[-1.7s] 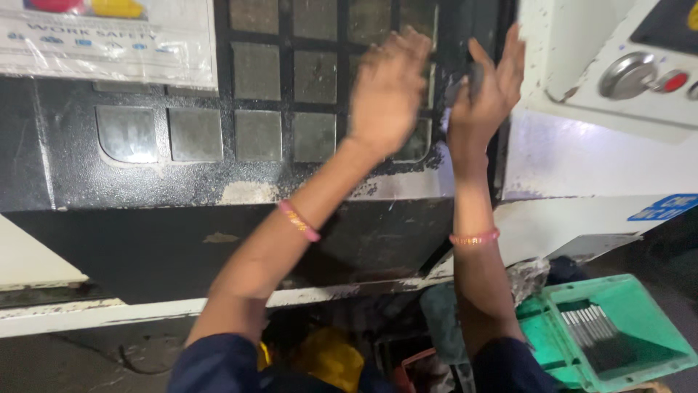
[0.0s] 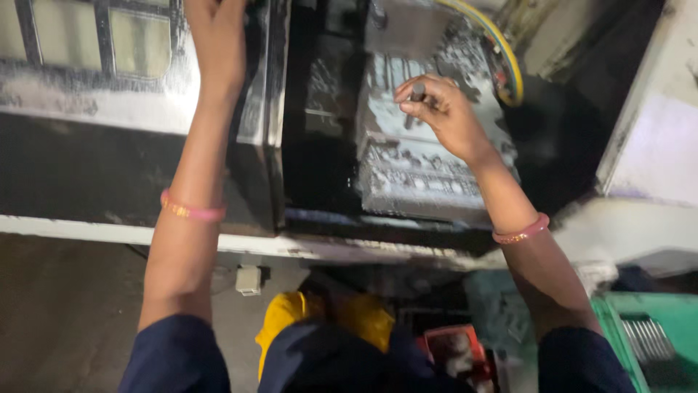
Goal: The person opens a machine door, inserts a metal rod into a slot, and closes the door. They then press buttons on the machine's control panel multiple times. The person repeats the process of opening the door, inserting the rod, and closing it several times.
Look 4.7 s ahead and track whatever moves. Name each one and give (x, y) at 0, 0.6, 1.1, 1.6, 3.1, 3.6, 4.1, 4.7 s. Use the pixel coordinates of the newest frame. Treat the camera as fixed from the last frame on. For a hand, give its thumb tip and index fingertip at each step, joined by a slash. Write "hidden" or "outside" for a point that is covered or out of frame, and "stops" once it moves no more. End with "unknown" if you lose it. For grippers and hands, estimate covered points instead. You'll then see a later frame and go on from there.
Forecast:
black sliding machine door with grid window: (87, 76) (70, 22) (65, 23) (65, 35) (187, 133) (114, 99) (69, 71) (87, 70)
dull unmachined metal rod: (414, 103) (362, 31) hidden hidden hidden hidden hidden hidden
left hand: outside (204, 44)/(180, 23) (218, 78)/(193, 53) (209, 76)/(181, 52) (245, 20)/(243, 7) (230, 41)/(194, 4) (190, 47)/(157, 31) (200, 76)/(167, 54)
right hand: (397, 102)/(395, 98) (351, 5)/(344, 21) outside outside unknown

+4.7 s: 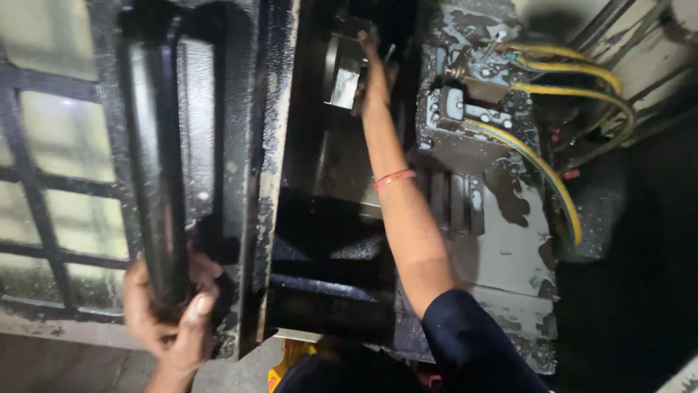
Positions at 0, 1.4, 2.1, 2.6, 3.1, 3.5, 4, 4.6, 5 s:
black sliding machine door with grid window: (98, 186) (172, 322) outside outside stops
shiny machined metal rod: (387, 57) outside outside outside outside outside outside outside outside
left hand: (205, 291)/(171, 256) (408, 327)/(363, 262) outside outside unknown

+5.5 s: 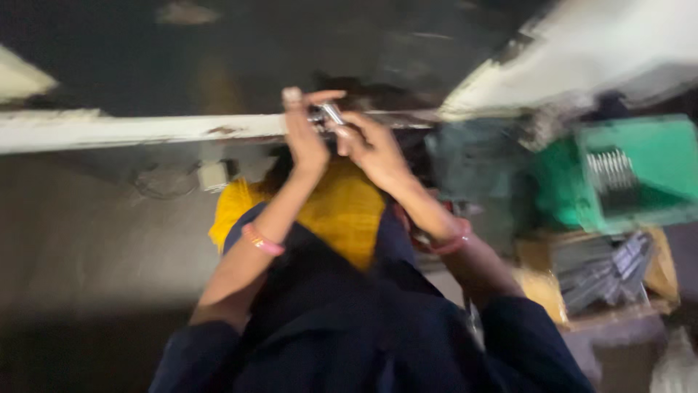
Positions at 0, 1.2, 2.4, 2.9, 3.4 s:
shiny machined metal rod: (334, 116) (620, 179) hidden hidden hidden
small flat metal gauge: (316, 118) (479, 200) (479, 200) (479, 200) hidden
left hand: (287, 95)/(335, 99) (464, 191)/(453, 184) outside outside outside
right hand: (340, 129)/(330, 121) (614, 182)/(619, 179) unknown

